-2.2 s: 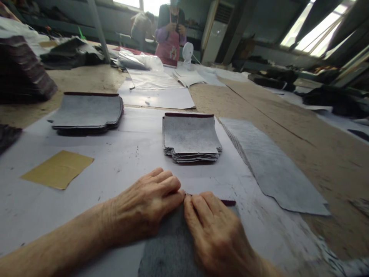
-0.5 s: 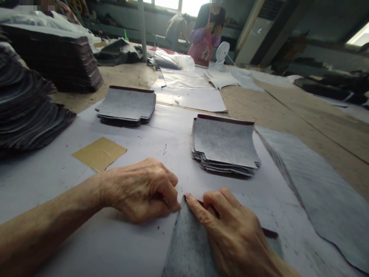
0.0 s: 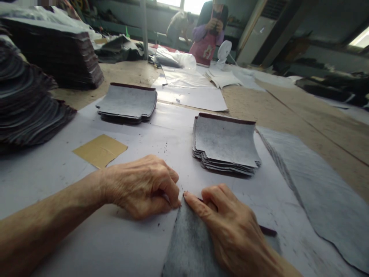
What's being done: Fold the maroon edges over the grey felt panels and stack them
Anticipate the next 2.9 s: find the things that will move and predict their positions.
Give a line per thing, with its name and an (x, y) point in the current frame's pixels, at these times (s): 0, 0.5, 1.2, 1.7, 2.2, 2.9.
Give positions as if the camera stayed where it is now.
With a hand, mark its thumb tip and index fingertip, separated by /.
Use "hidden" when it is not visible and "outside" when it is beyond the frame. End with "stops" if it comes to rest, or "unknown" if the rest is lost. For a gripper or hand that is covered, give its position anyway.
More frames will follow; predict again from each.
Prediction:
grey felt panel with maroon edge: (210, 250) (212, 254) (202, 212) (226, 214) (220, 204) (228, 142)
left hand: (164, 201)/(165, 213) (171, 204)/(179, 212) (190, 180)/(184, 187) (191, 171)/(185, 175) (184, 166)/(178, 165) (214, 112)/(209, 116)
right hand: (207, 212)/(185, 197) (212, 206)/(209, 206) (227, 197)/(231, 213) (257, 183)/(266, 197) (253, 196)/(251, 198) (252, 134)/(253, 141)

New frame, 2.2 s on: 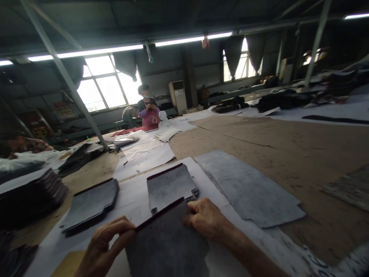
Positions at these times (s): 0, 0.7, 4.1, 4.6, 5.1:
grey felt panel with maroon edge: (167, 246) (169, 188) stops
grey felt panel with maroon edge: (249, 187) (249, 187) hidden outside outside
left hand: (133, 234)/(133, 235) (153, 174)/(153, 176) unknown
right hand: (187, 222)/(187, 223) (182, 172)/(187, 174) unknown

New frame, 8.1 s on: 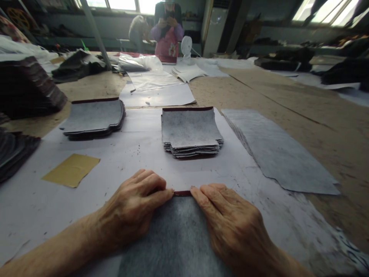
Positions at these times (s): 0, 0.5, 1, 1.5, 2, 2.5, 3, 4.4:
grey felt panel with maroon edge: (176, 240) (168, 241) (166, 237) (162, 232) (160, 229) (163, 231) (157, 235) (163, 236)
left hand: (156, 193)/(175, 196) (161, 199)/(175, 200) (143, 195)/(159, 198) (140, 201)/(151, 207) (131, 192)/(143, 204) (121, 187)/(140, 191) (124, 229)/(144, 209) (125, 228)/(145, 209)
right hand: (210, 204)/(192, 191) (187, 202)/(177, 197) (184, 203)/(173, 199) (167, 208)/(156, 204) (166, 202)/(155, 197) (164, 204)/(153, 200) (166, 197)/(140, 195) (163, 205)/(142, 203)

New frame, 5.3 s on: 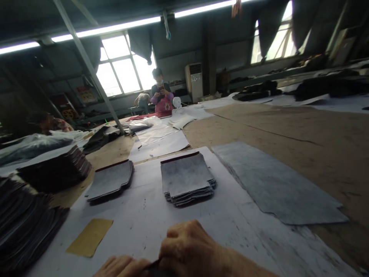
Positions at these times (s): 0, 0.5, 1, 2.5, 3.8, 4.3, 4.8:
grey felt panel with maroon edge: (153, 271) (168, 251) hidden (186, 175) (183, 176) stops
fanned stack of flat grey felt panels: (272, 182) (272, 182) (272, 182) (272, 182) (265, 185) (266, 178) (301, 139)
right hand: (166, 260)/(169, 266) (175, 242)/(171, 243) (227, 162)/(220, 169) (205, 171)/(205, 177) (245, 142)/(247, 145) (257, 149)/(253, 148) (309, 111)/(285, 105)

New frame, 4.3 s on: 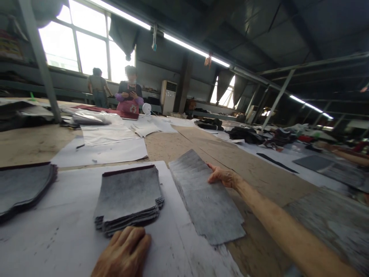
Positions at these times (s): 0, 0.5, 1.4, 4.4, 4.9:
fanned stack of flat grey felt panels: (205, 196) (230, 169) (206, 222) (203, 215) (203, 215)
right hand: (203, 170)/(201, 169) (236, 150)/(225, 141) (203, 179)/(202, 185) unknown

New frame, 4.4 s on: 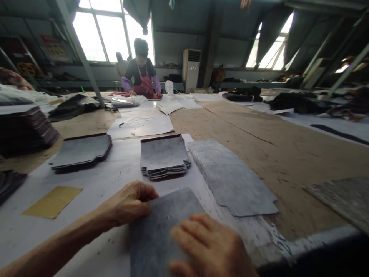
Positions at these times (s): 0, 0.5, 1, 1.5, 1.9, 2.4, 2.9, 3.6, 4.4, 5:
grey felt panel with maroon edge: (167, 235) (153, 248) (152, 247) (162, 242) (161, 241) (164, 245) (161, 248) (157, 251) (149, 249) (144, 247)
left hand: (152, 210)/(162, 210) (160, 203)/(166, 199) (175, 206)/(183, 202) (180, 204)/(192, 203) (183, 210)/(192, 205) (179, 208)/(190, 207) (163, 210)/(177, 205) (162, 208)/(172, 211) (144, 212)/(158, 213) (129, 212)/(144, 213)

